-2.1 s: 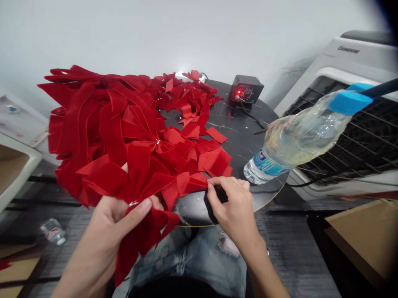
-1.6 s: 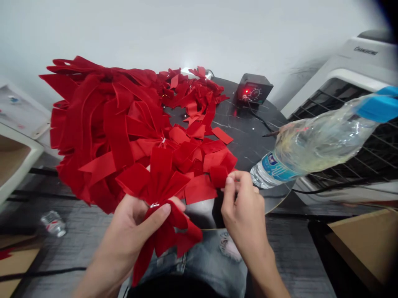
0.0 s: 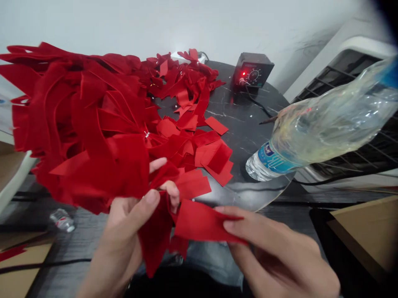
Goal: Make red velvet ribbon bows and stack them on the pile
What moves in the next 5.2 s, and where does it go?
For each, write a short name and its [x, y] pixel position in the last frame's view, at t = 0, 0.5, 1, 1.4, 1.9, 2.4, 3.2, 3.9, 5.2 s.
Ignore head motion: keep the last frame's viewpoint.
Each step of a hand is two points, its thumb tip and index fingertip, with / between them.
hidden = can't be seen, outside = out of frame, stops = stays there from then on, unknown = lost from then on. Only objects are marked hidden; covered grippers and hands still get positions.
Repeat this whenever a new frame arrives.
red velvet ribbon bow: [140, 195] [164, 207] [168, 212] [164, 211] [178, 205] [186, 202] [182, 205] [185, 200] [192, 202]
short red ribbon strip: [205, 223] [215, 222] [210, 210] [209, 211] [188, 221] [191, 215] [193, 216] [196, 210] [192, 205]
left hand: [166, 189]/[165, 171] [205, 215]/[193, 206] [205, 212]/[194, 204] [200, 198]/[187, 197] [221, 232]/[204, 200] [207, 215]/[198, 207] [200, 228]/[190, 226] [189, 206]/[174, 213] [182, 200]/[169, 206]
right hand: [224, 231]/[225, 226] [231, 227]/[230, 226] [224, 213]/[231, 214] [225, 214]/[234, 201] [206, 215]/[206, 209] [208, 209]/[208, 210] [211, 209]/[211, 203] [212, 207]/[214, 204] [205, 208]/[207, 205]

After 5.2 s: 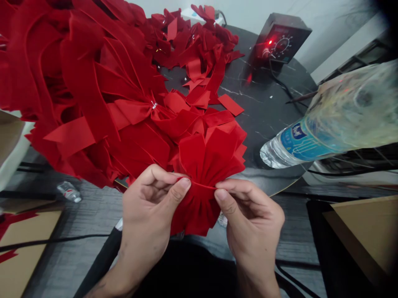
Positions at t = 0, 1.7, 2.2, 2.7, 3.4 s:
red velvet ribbon bow: [202, 182] hidden [190, 181] [204, 180] [207, 193]
short red ribbon strip: [201, 185] hidden hidden [210, 179] [214, 189]

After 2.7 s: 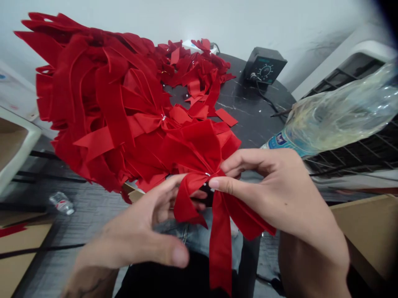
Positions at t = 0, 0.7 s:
red velvet ribbon bow: [208, 176] [211, 187]
short red ribbon strip: [213, 175] [216, 184]
left hand: [198, 253]/[203, 188] [209, 226]/[217, 199]
right hand: [210, 178]/[220, 183] [218, 184]/[212, 189]

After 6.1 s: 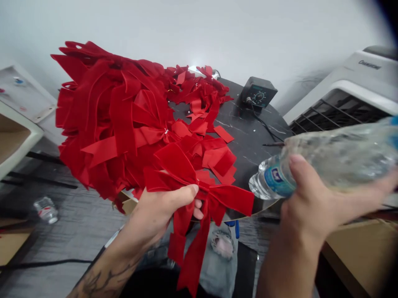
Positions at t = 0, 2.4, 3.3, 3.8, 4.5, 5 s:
red velvet ribbon bow: [198, 187] [101, 68] stops
taped water bottles with heat cutter: [330, 161] [320, 146] stops
short red ribbon strip: hidden hidden [198, 183] [198, 183] [199, 175] [205, 176]
right hand: [290, 154]/[383, 136] [101, 22]/outside [204, 184]/[200, 180] [209, 183]/[203, 178] [223, 180]/[216, 182] [224, 176]/[219, 173]

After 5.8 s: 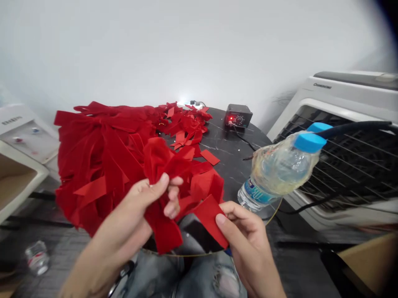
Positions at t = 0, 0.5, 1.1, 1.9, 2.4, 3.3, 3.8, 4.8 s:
red velvet ribbon bow: [165, 186] [167, 217] [170, 233] [179, 231] [188, 227] [204, 220] [202, 218] [198, 217]
short red ribbon strip: [211, 219] [202, 231] [210, 230] [204, 240] [198, 241] [209, 228] [209, 225] [203, 223]
left hand: [174, 180]/[178, 186] [194, 209]/[188, 212] [201, 234]/[197, 231] [206, 254]/[204, 224] unknown
right hand: [217, 215]/[212, 220] [201, 255]/[203, 228] [214, 229]/[216, 232] [216, 227]/[218, 220] [206, 229]/[207, 229] [217, 227]/[220, 226] [217, 227]/[222, 225] [211, 225]/[214, 223]

